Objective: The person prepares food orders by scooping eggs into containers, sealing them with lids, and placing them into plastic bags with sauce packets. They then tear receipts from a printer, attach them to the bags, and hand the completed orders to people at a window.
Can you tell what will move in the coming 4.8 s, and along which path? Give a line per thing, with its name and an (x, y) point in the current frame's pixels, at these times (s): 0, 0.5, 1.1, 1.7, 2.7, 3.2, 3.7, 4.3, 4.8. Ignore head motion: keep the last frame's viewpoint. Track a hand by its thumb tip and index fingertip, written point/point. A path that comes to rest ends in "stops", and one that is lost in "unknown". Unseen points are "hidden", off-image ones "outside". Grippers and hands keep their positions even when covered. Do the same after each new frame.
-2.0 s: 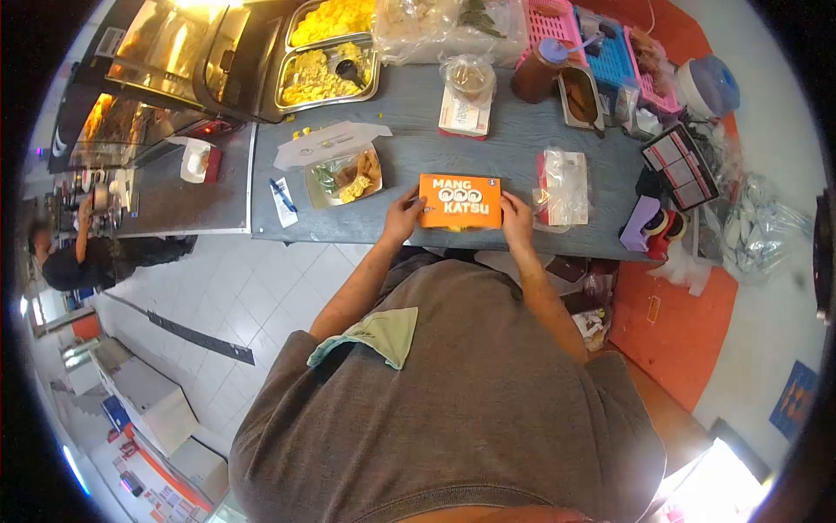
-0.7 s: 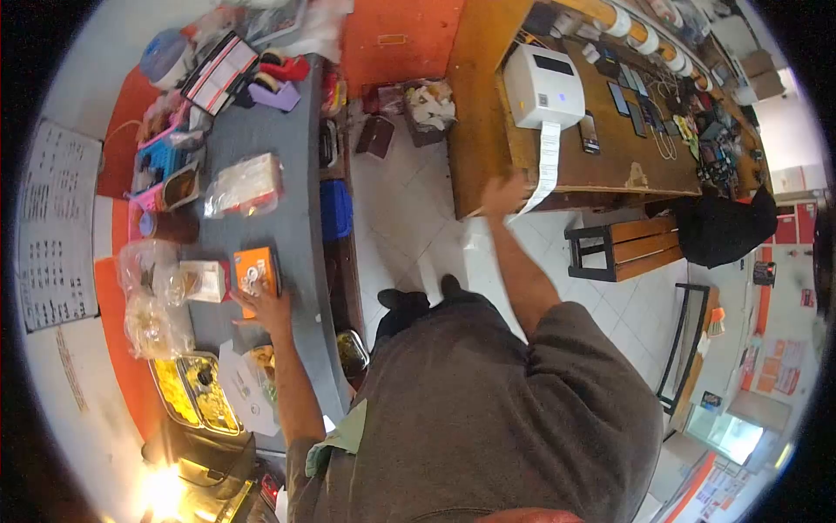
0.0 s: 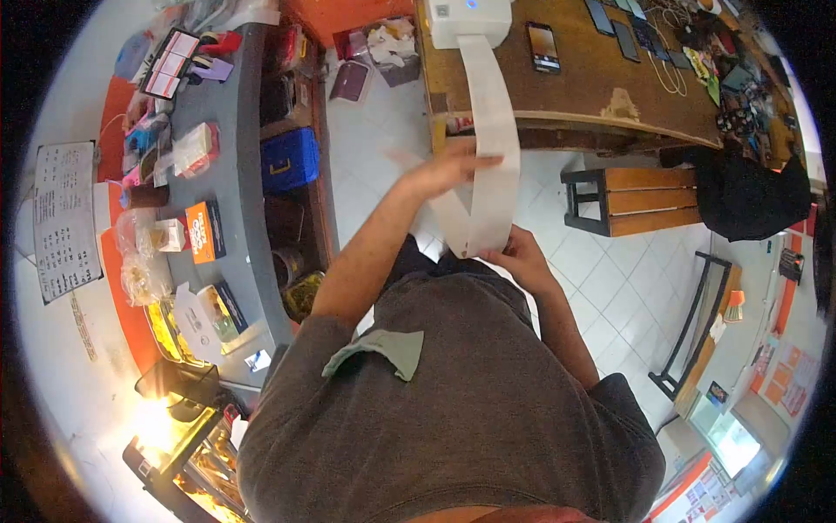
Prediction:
long white strip of printed labels: (494, 163) (529, 175) (531, 195) (523, 193) (509, 164) (500, 148) (499, 127) (473, 106) (473, 106)
small white order sticker: hidden hidden (541, 283) (538, 321) (474, 318) (477, 314) (468, 289) (229, 319) (210, 255)
small white order sticker: hidden hidden hidden hidden hidden hidden hidden (235, 265) (208, 218)
left hand: (497, 157)/(502, 155) (522, 78)/(533, 77) (511, 300)/(525, 270) (527, 324)/(533, 317) (531, 302)/(540, 280) (519, 302)/(530, 279) (504, 286)/(510, 254) (238, 284)/(227, 255) (215, 242)/(197, 233)
right hand: (483, 253)/(480, 231) (513, 266)/(507, 246) (564, 321)/(594, 291) (554, 311)/(560, 308) (552, 300)/(558, 287) (542, 297)/(543, 286) (572, 238)/(573, 230) (219, 270)/(216, 260) (201, 218)/(207, 209)

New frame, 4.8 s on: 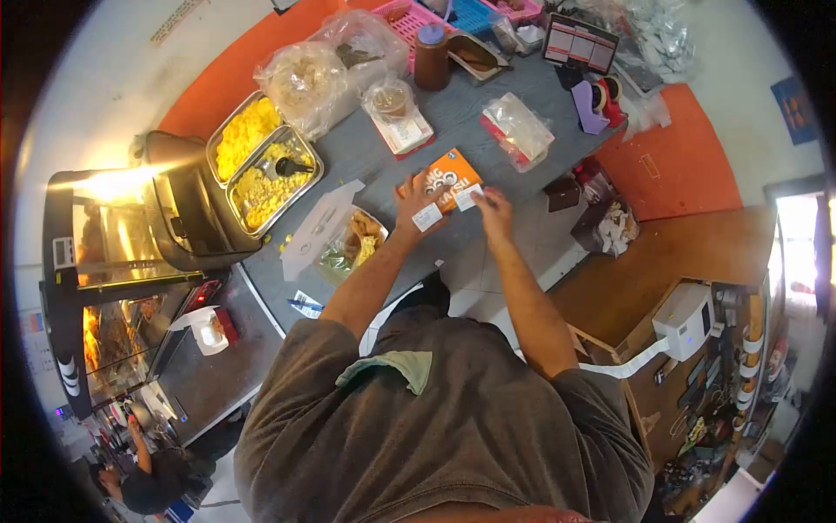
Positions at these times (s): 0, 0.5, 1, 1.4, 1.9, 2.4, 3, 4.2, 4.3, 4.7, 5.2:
orange Mang Katsu takeaway box: (447, 180) (444, 180) (441, 178) (437, 176) (390, 212) stops
small white order sticker: (427, 217) (425, 220) (422, 219) (371, 228) (343, 298) (311, 301) (318, 291) (358, 282) (359, 284) (377, 246) (369, 255)
small white order sticker: (468, 196) (456, 201) stops
left hand: (446, 219)/(446, 189) (442, 212)/(445, 187) (445, 212)/(442, 187) (394, 194)/(360, 178) (339, 274)/(318, 278) (324, 270)/(319, 269) (326, 274)/(297, 263) (374, 276)/(359, 250) (376, 273)/(358, 249) stops
right hand: (473, 194)/(479, 193) (476, 183)/(513, 181) (460, 199)/(457, 189) (466, 174)/(462, 162) (361, 217)/(357, 210) (361, 211)/(362, 210) (367, 228)/(357, 210) (356, 269)/(363, 264) (360, 277)/(369, 268) (381, 240)/(387, 239) (372, 245)/(377, 227)

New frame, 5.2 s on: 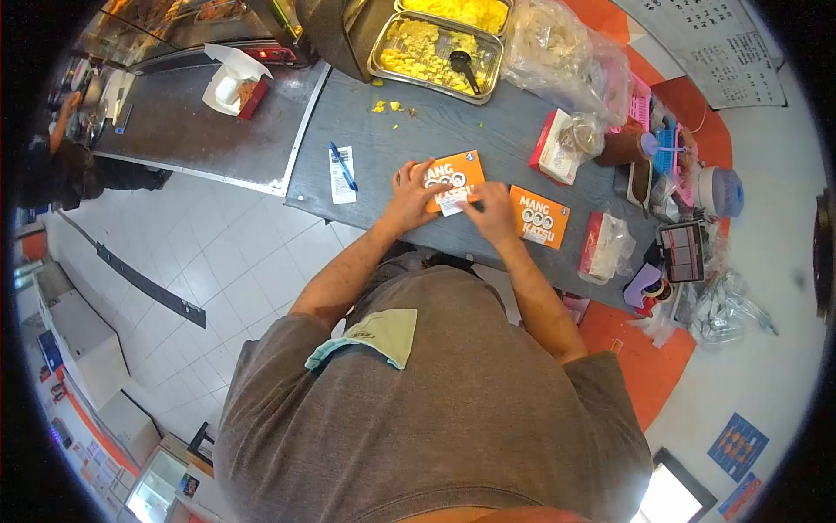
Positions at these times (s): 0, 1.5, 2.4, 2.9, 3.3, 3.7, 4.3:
orange Mang Katsu takeaway box: (538, 217) (538, 217) (538, 217) (519, 238) (508, 234) (514, 218) (514, 218)
orange Mang Katsu takeaway box: (448, 180) (526, 221) (562, 228) (525, 195) (520, 206) stops
white paper receipt: (342, 175) (342, 175) (512, 214) (496, 239) hidden hidden hidden
left hand: (438, 212)/(450, 188) (515, 214)/(495, 212) (510, 226)/(516, 215) (503, 236)/(486, 209) (505, 246)/(491, 194) (499, 214)/(491, 192) (597, 285)/(600, 275)
right hand: (464, 199)/(481, 192) (544, 201)/(528, 200) (588, 219)/(581, 213) (542, 179)/(554, 175) (534, 184)/(547, 174) (654, 274)/(652, 270) (659, 327)/(661, 326)

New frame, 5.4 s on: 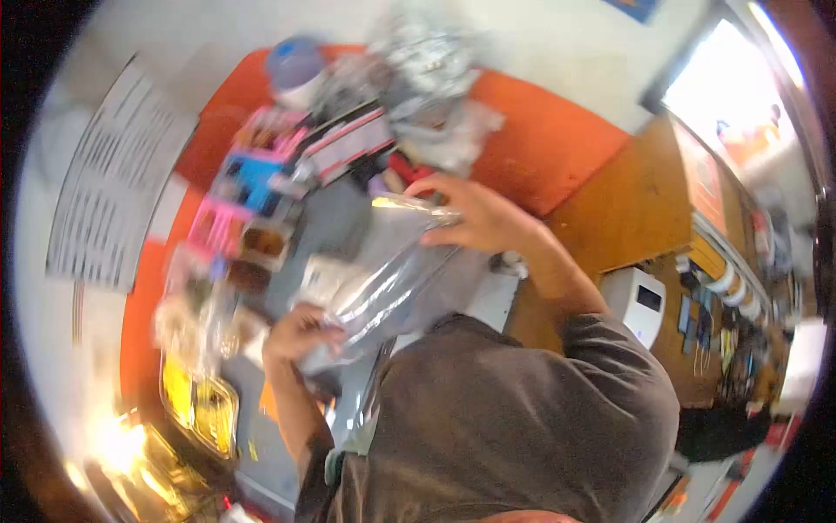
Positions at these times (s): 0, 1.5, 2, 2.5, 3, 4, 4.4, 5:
clear plastic carrier bag: (392, 275) (402, 343) (377, 356) (344, 428) (288, 515) outside outside (288, 502)
left hand: (337, 339)/(339, 337) (393, 355)/(389, 341) (377, 372)/(369, 360) (362, 387)/(358, 385) (310, 503)/(320, 505) outside/(331, 521) outside (298, 499)/(303, 488)
right hand: (428, 235)/(413, 196) (456, 232)/(445, 221) (406, 230)/(399, 224) (362, 346)/(352, 335) (274, 385)/(288, 374) (293, 466)/(297, 466) (278, 484)/(277, 481) (309, 455)/(293, 461)

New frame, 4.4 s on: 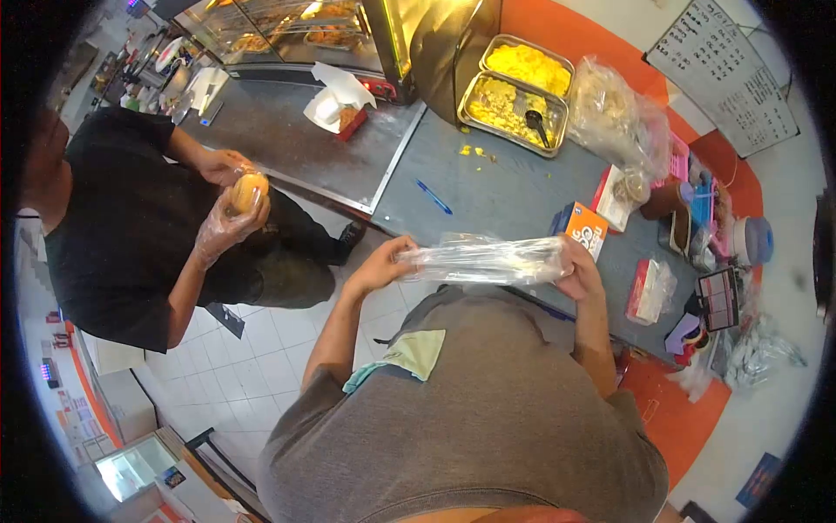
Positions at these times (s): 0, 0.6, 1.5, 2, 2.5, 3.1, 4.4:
orange Mang Katsu takeaway box: (563, 226) (563, 226) (579, 259) (489, 256) hidden hidden hidden
orange Mang Katsu takeaway box: (584, 235) (584, 235) (612, 265) (532, 252) (499, 242) (491, 239) (616, 267)
white paper receipt: hidden hidden (591, 296) (513, 293) hidden hidden hidden
clear plastic carrier bag: (483, 259) (502, 235) (568, 227) (568, 227) (505, 235) (503, 252) (622, 263)
left hand: (416, 263)/(416, 254) (447, 220)/(458, 227) (603, 270)/(587, 253) (488, 266)/(486, 258) (465, 266)/(466, 267) (484, 261)/(491, 257) (650, 254)/(648, 241)
right hand: (564, 247)/(555, 239) (504, 243)/(497, 221) (627, 268)/(612, 260) (564, 247)/(543, 241) (521, 241)/(521, 231) (516, 207)/(522, 205) (715, 248)/(715, 247)

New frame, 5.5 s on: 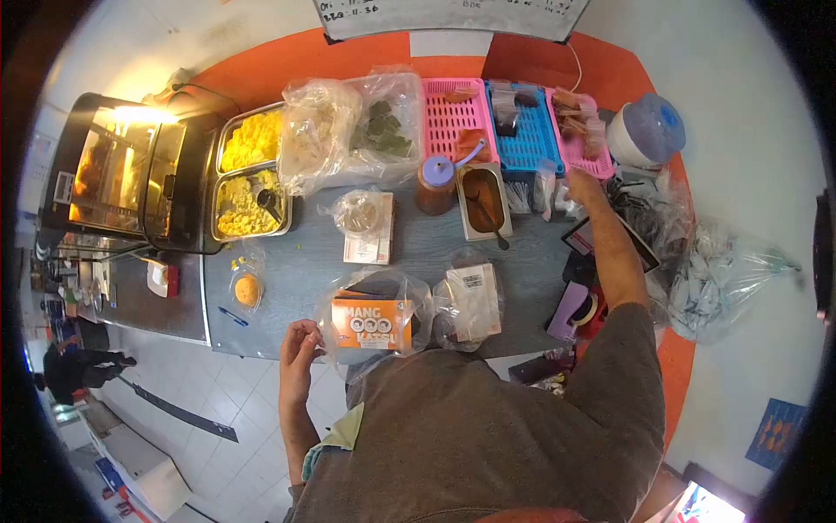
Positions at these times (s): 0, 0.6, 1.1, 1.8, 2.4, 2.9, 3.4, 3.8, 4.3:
orange Mang Katsu takeaway box: (372, 323) (372, 323) (372, 323) (372, 323) (372, 323) (372, 323) (372, 323) (359, 323) (387, 371)
clear plastic carrier bag: (375, 318) (375, 318) (375, 318) (375, 318) (346, 337) (348, 345) (373, 330) (357, 318) (383, 374)
small clear sauce packets: (572, 191) (596, 143) (382, 355) (366, 341) (318, 330) (314, 320) hidden hidden hidden
left hand: (316, 336)/(315, 328) (311, 352)/(309, 340) (387, 347)/(408, 312) (343, 354)/(341, 341) (307, 342)/(310, 339) (295, 346)/(301, 339) (320, 361)/(288, 313) (351, 337)/(343, 299) (367, 376)/(382, 328)
right hand: (569, 197)/(573, 183) (585, 173)/(591, 171) (367, 396)/(378, 358) (391, 315)/(394, 311) (312, 344)/(311, 330) (313, 339)/(315, 328) (445, 365)/(459, 338) (356, 333)/(372, 306) (309, 344)/(324, 332)

